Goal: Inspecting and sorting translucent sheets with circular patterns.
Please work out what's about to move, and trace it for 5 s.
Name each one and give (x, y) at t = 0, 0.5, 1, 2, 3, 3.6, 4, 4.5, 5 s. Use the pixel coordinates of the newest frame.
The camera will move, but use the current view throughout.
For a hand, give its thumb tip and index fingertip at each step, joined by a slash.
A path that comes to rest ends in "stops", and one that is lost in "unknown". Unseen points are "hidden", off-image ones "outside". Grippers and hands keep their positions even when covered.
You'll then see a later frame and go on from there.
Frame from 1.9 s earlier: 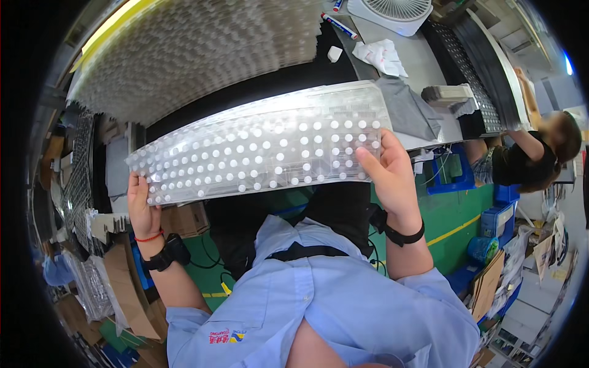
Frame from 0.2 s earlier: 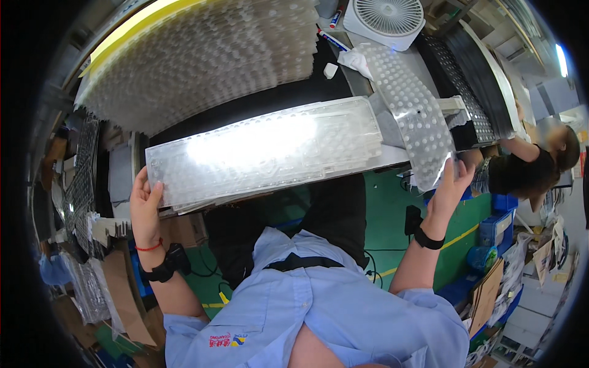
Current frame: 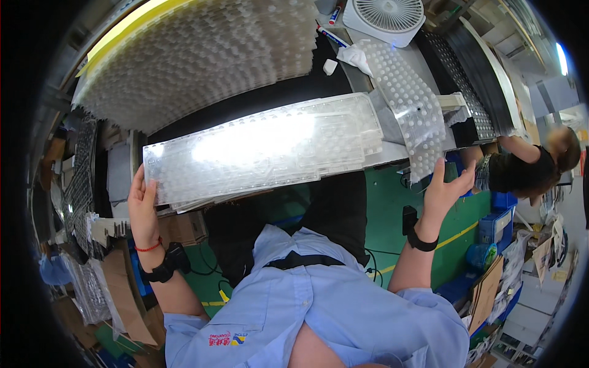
translucent sheet with white dots: (260, 150) (260, 150) (253, 152) (264, 149) (260, 148) (248, 137) (262, 153) (259, 155) (321, 173)
left hand: (153, 181)/(150, 164) (145, 183)/(144, 167) (148, 180)/(150, 172) (163, 188)/(166, 176) (147, 164)/(153, 160) (119, 177)/(122, 170) (155, 179)/(159, 174) (140, 185)/(136, 179) (149, 187)/(152, 174)
right hand: (442, 162)/(473, 161) (371, 160)/(363, 145) (378, 142)/(376, 132) (393, 142)/(382, 128) (380, 139)/(368, 116) (394, 121)/(397, 107) (364, 125)/(368, 105) (356, 147)/(375, 111) (445, 177)/(452, 167)

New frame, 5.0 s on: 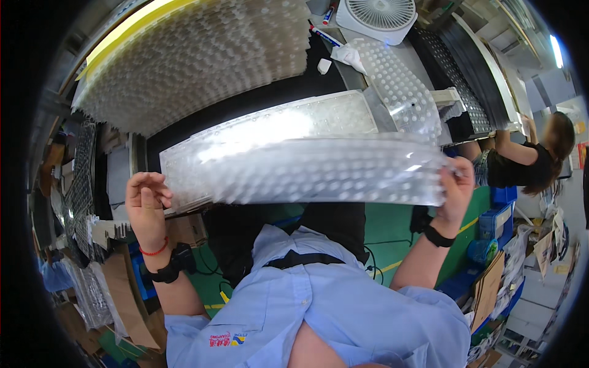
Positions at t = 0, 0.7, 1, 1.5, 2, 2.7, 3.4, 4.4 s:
translucent sheet with white dots: (318, 171) (418, 145) (409, 137) (432, 156) (459, 114) (455, 135) (473, 146) (409, 97)
left hand: (148, 188)/(151, 176) (155, 176)/(157, 167) (153, 179)/(150, 167) (171, 186)/(168, 171) (198, 196)/(198, 183) (424, 142)/(431, 154) (432, 122)/(446, 112) (415, 124)/(395, 94)
right hand: (441, 171)/(448, 160) (479, 150)/(484, 137) (490, 139)/(492, 118) (549, 157)/(557, 129) (477, 159)/(482, 149) (508, 170)/(515, 158) (522, 215)/(534, 203) (429, 154)/(438, 151)

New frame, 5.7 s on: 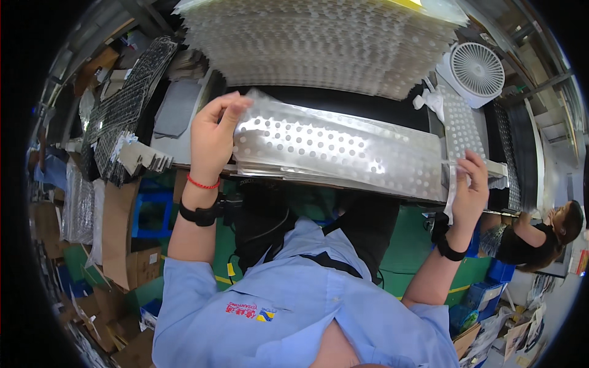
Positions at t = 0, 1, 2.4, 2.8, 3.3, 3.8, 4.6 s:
translucent sheet with white dots: (336, 143) (337, 148) (337, 144) (342, 142) (340, 149) (339, 169) (397, 155)
left hand: (239, 102)/(242, 104) (250, 128)/(249, 108) (217, 129)/(207, 109) (231, 116)/(224, 92) (220, 124)/(214, 114) (223, 136)/(219, 120) (300, 124)/(310, 94)
right hand: (458, 170)/(459, 160) (430, 173)/(442, 160) (447, 183)/(461, 176) (433, 165)/(457, 149) (425, 168)/(452, 149) (432, 189)/(462, 185) (477, 230)/(480, 224)

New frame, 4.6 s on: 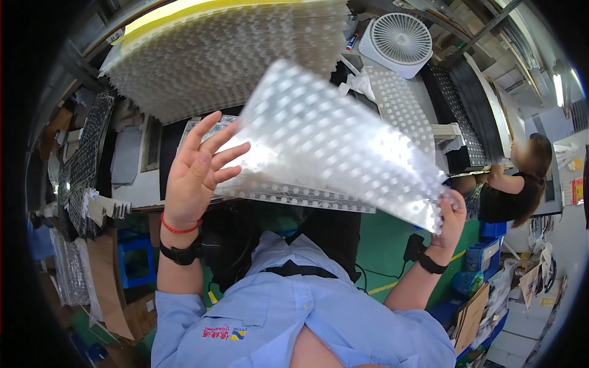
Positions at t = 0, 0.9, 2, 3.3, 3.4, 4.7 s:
translucent sheet with white dots: (336, 147) (412, 126) (406, 121) stops
translucent sheet with white dots: hidden (277, 155) (265, 160) (258, 168) (259, 167) (277, 198)
left hand: (207, 148)/(218, 117) (185, 153)/(181, 141) (172, 158)/(177, 154) (167, 171)/(167, 158) (166, 171)/(166, 157) (259, 176)/(266, 159)
right hand: (440, 197)/(443, 190) (430, 180)/(455, 182) (372, 167)/(387, 145) (390, 172)/(393, 160) (389, 173)/(394, 161) (318, 243)/(338, 186)

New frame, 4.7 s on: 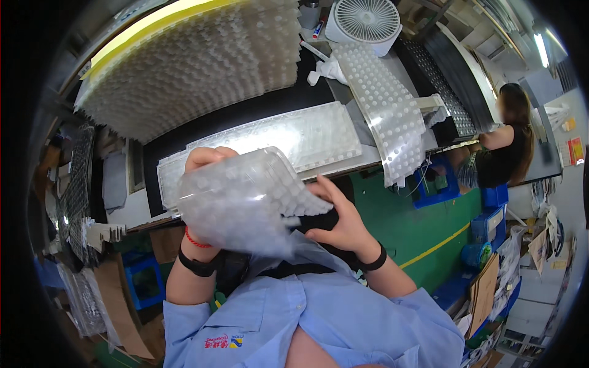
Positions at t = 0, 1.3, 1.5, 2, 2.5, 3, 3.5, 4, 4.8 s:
translucent sheet with white dots: (250, 198) (388, 104) (388, 106) (378, 103) (368, 102) stops
translucent sheet with white dots: (271, 140) (271, 140) (271, 140) (271, 140) (211, 163) (242, 149) (254, 158) (253, 158) (211, 164)
left hand: (227, 180)/(234, 161) (330, 134)/(328, 107) (225, 165)/(234, 136) (172, 193)/(161, 179) (157, 181)/(156, 172) (143, 173)/(139, 170) (162, 173)/(162, 163) (168, 160)/(163, 142) (155, 178)/(156, 161)
right hand: (307, 237)/(319, 177) (426, 156)/(432, 148) (421, 152)/(429, 145) (417, 157)/(436, 152) (367, 155)/(385, 130) (366, 133)/(369, 120) (377, 129)/(367, 115) (366, 138)/(369, 120) (368, 147)/(375, 128)

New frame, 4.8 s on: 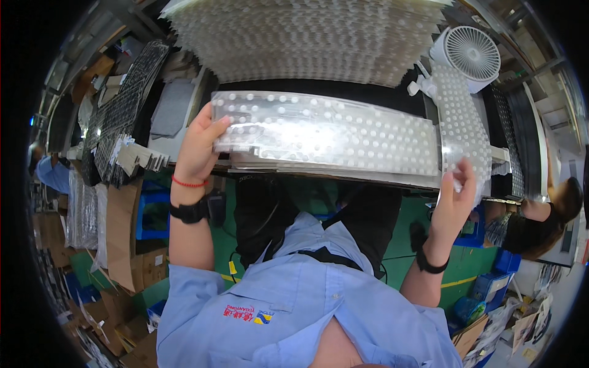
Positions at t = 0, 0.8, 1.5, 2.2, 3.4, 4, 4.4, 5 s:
translucent sheet with white dots: (324, 132) (396, 183) (361, 184) (351, 163) (471, 139) (464, 133) stops
translucent sheet with white dots: hidden (338, 140) (338, 140) (338, 140) (338, 140) (338, 140) (334, 141) (321, 169)
left hand: (229, 120)/(235, 103) (282, 257)/(326, 204) (343, 170)/(357, 153) (321, 166)/(325, 142) (241, 138)/(245, 119) (234, 137)/(230, 116) (239, 131)/(248, 123) (221, 163)/(222, 173)
right hand: (446, 174)/(457, 160) (410, 209)/(416, 173) (423, 249)/(404, 215) (434, 222)/(424, 195) (475, 192)/(485, 182) (476, 209)/(501, 217) (453, 197)/(472, 181) (464, 185)/(464, 169)

